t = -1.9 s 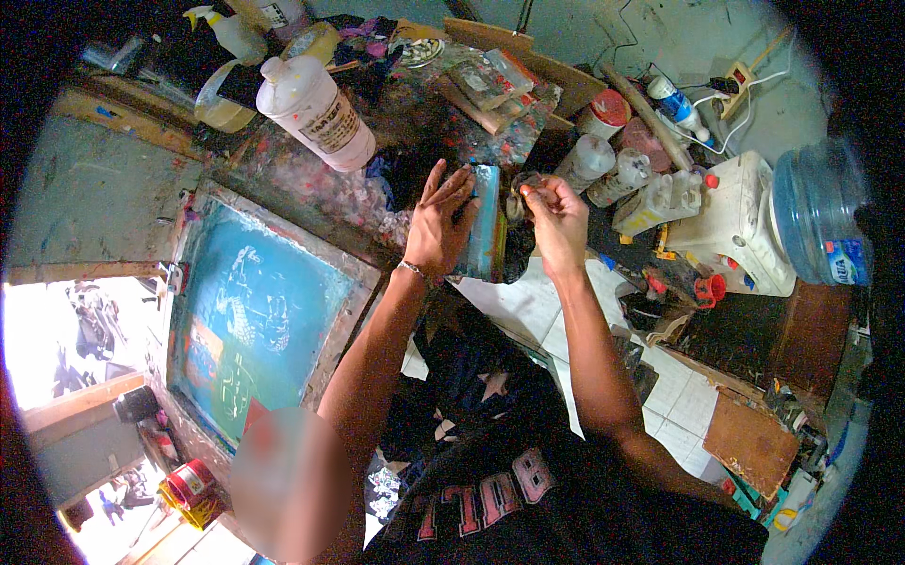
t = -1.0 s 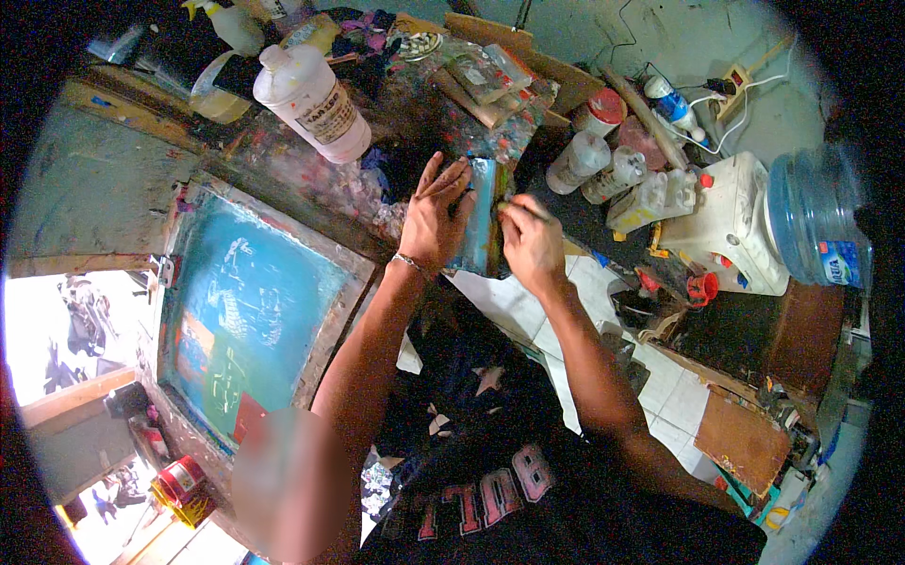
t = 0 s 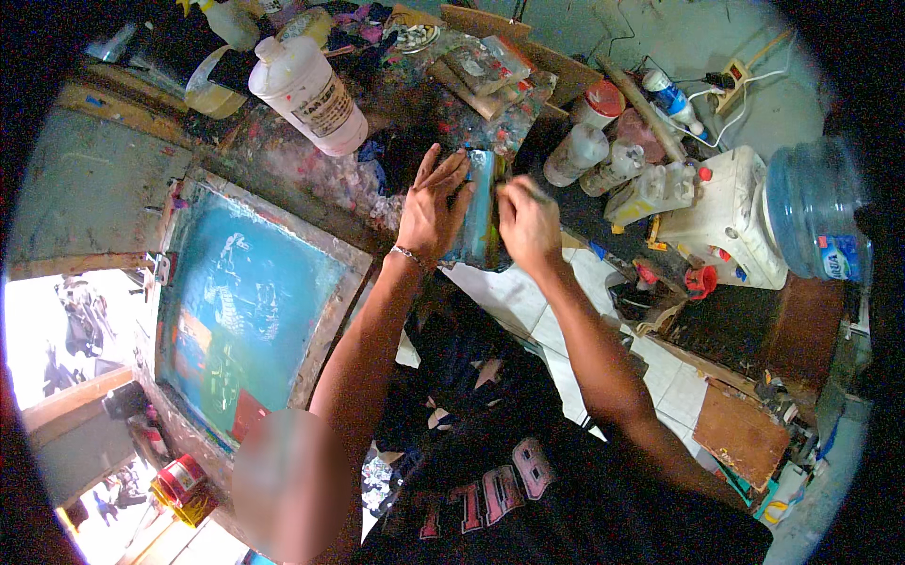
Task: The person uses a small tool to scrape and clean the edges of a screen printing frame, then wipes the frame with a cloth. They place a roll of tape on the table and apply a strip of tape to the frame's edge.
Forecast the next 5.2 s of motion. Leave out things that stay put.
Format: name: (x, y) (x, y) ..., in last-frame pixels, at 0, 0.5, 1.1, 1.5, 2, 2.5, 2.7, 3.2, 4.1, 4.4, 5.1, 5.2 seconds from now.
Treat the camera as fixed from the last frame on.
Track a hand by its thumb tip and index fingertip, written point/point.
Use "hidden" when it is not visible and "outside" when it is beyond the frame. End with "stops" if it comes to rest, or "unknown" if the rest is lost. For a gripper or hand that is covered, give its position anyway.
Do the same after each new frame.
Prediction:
white plastic solvent bottle: (311, 97) (311, 97) (312, 86) (389, 159) (384, 161) (330, 94) (319, 114) stops
screen printing squeegee: (474, 206) (479, 212) (461, 221) (461, 221) (461, 221) (461, 221) (461, 221) (461, 221) (471, 207) stops
small ink-stained wad of rag: (502, 192) (530, 227) (509, 191) (509, 175) (508, 196) (513, 195) (496, 203) (504, 185) (501, 205) (500, 212) (498, 205) (496, 242)
left hand: (469, 188)/(467, 165) (463, 187)/(462, 158) (346, 87)/(285, 74) (400, 186)/(423, 112) (400, 187)/(440, 128) (369, 108)/(309, 73) (343, 116)/(294, 89) (362, 163)/(314, 139) (457, 216)/(459, 185) stops
right hand: (501, 202)/(501, 199) (535, 230)/(528, 221) (523, 190)/(513, 173) (520, 178)/(513, 162) (514, 198)/(507, 185) (515, 194)/(511, 186) (508, 201)/(497, 195) (514, 183)/(502, 180) (502, 215)/(501, 213) (501, 218)/(499, 213) (497, 216)/(500, 217) (497, 242)/(499, 243)

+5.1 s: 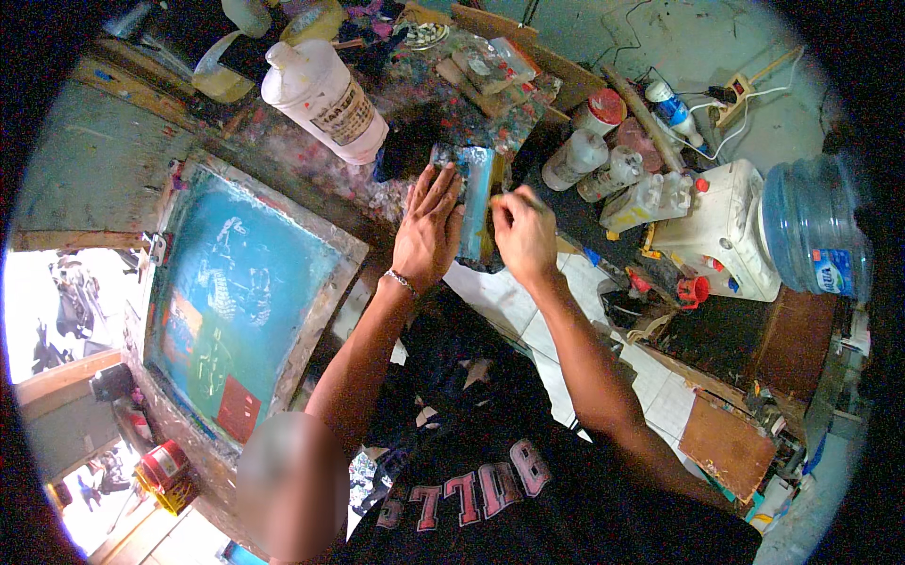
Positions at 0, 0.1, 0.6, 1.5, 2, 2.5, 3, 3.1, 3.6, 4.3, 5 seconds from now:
small ink-stained wad of rag: (496, 203) (492, 240) (492, 249) (498, 197) (500, 197) (496, 223) (496, 206) (492, 241) (500, 194) (497, 188) (498, 152)
right hand: (495, 214)/(498, 215) (493, 239)/(495, 240) (495, 243)/(496, 244) (499, 206)/(500, 206) (501, 199)/(500, 199) (495, 227)/(497, 228) (496, 209)/(499, 212) (494, 231)/(497, 234) (500, 189)/(499, 190) (500, 192)/(501, 196) (502, 150)/(503, 155)

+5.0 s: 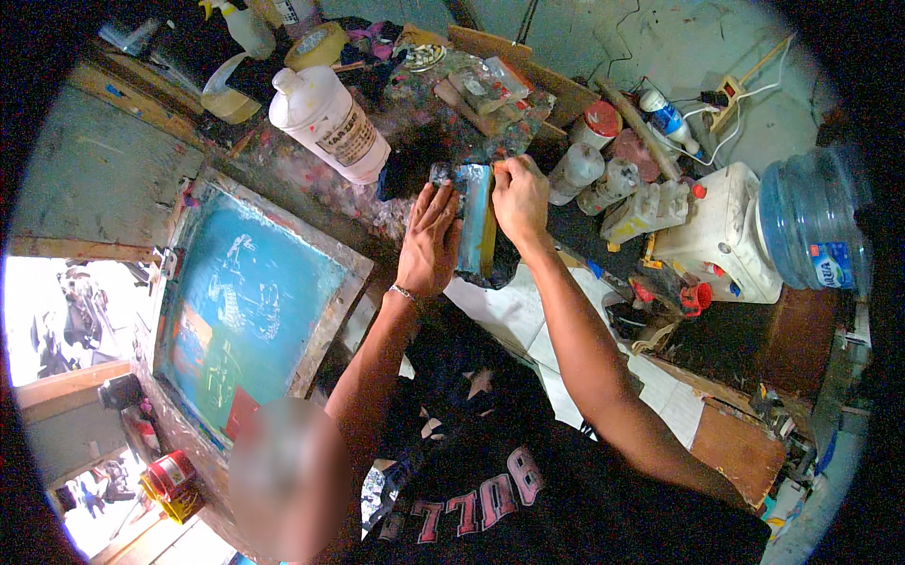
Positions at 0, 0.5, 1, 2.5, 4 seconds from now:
small ink-stained wad of rag: (496, 169) (499, 168) (514, 185) (498, 229) (498, 225)
left hand: (454, 222)/(457, 193) (455, 224)/(455, 195) (472, 233)/(471, 203) (440, 168)/(453, 154) (455, 181)/(458, 163)
right hand: (500, 167)/(501, 172) (501, 172)/(501, 171) (509, 185)/(512, 183) (505, 230)/(508, 221) (501, 225)/(499, 226)

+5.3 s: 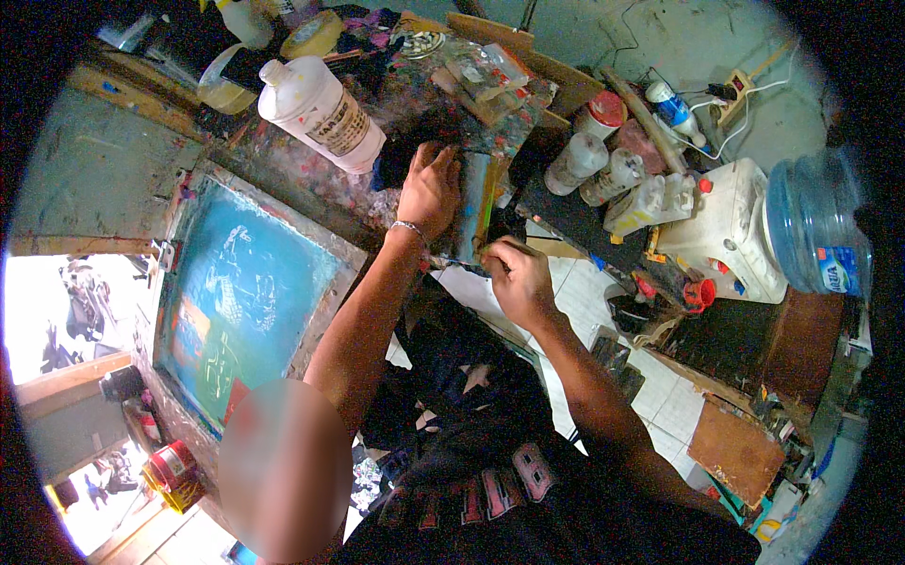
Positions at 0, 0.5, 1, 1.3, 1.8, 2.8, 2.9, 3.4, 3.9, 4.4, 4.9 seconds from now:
small ink-stained wad of rag: (485, 254) (499, 226) (493, 214) (497, 223) (491, 235) (493, 217) (496, 195) (492, 193) (495, 227) (495, 235) (504, 243)
right hand: (492, 255)/(487, 253) (501, 225)/(501, 219) (495, 222)/(498, 212) (497, 236)/(497, 227) (497, 235)/(492, 223) (498, 217)/(495, 206) (500, 215)/(496, 205) (499, 218)/(495, 205) (508, 236)/(504, 230) (495, 242)/(495, 233) (506, 243)/(506, 239)

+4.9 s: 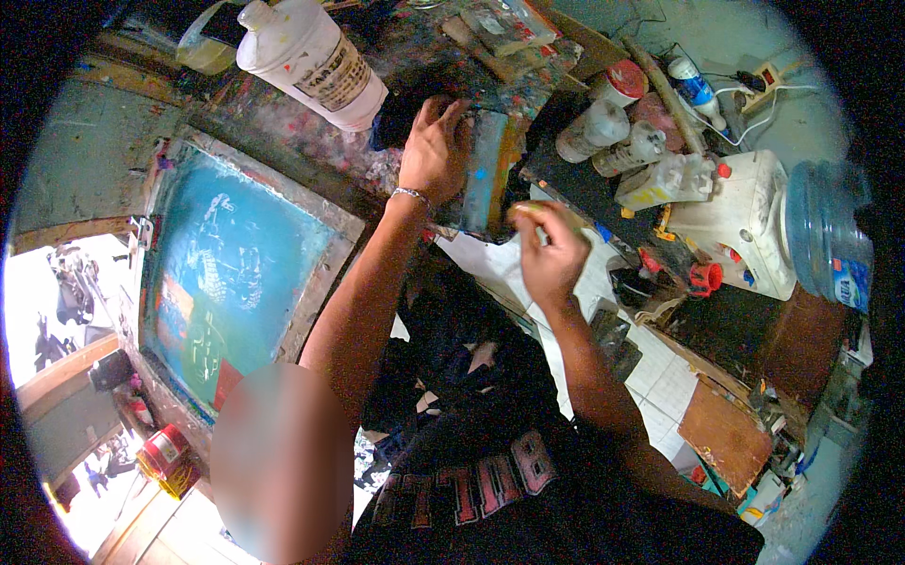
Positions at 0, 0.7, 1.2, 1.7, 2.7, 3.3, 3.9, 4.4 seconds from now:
small ink-stained wad of rag: (519, 213) (504, 219) (500, 226) (511, 157) (520, 155) (517, 148) (514, 139) (500, 212)
right hand: (521, 213)/(522, 209) (508, 215)/(505, 207) (504, 221)/(506, 216) (515, 155)/(513, 152) (516, 154)/(517, 151) (518, 156)/(518, 152) (516, 143)/(516, 139) (505, 200)/(505, 199)

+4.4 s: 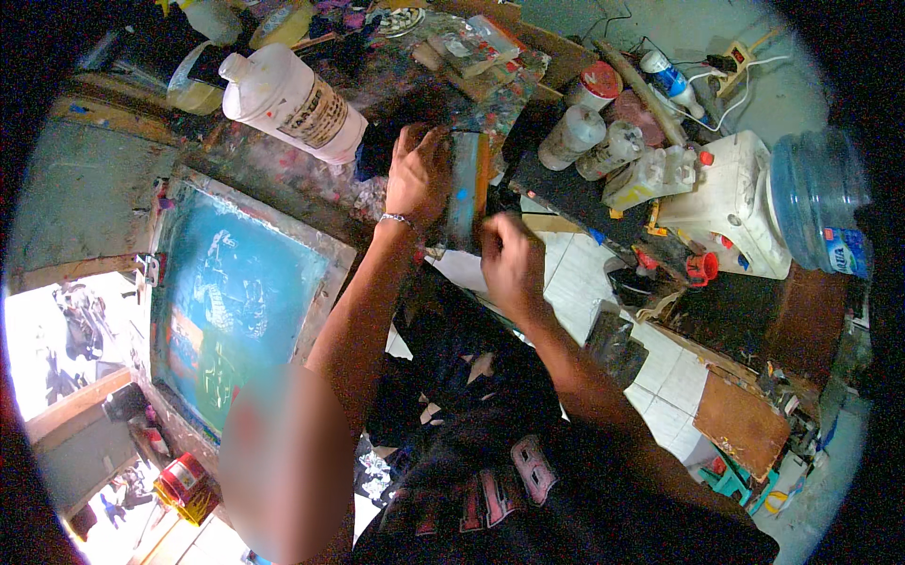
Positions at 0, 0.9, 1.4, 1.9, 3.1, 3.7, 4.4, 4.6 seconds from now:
screen printing squeegee: (460, 191) (460, 183) (457, 222) (457, 222) (457, 222) (458, 192) stops
small ink-stained wad of rag: (485, 227) (496, 149) (438, 336) hidden hidden hidden hidden hidden
dark blue cloth: (375, 150) (375, 150) (375, 150) hidden (403, 109) (491, 134) (487, 146) (488, 149)
left hand: (441, 151)/(444, 132) (430, 151)/(436, 124) (456, 463)/(437, 458) (391, 544)/(378, 537) (374, 437)/(367, 420) (453, 193)/(443, 153) stops
right hand: (488, 215)/(488, 215) (498, 151)/(500, 147) (422, 326)/(412, 321) (349, 426)/(350, 423) (400, 115)/(415, 108) (493, 137)/(493, 129) (486, 172)/(486, 163) (484, 180)/(486, 174)

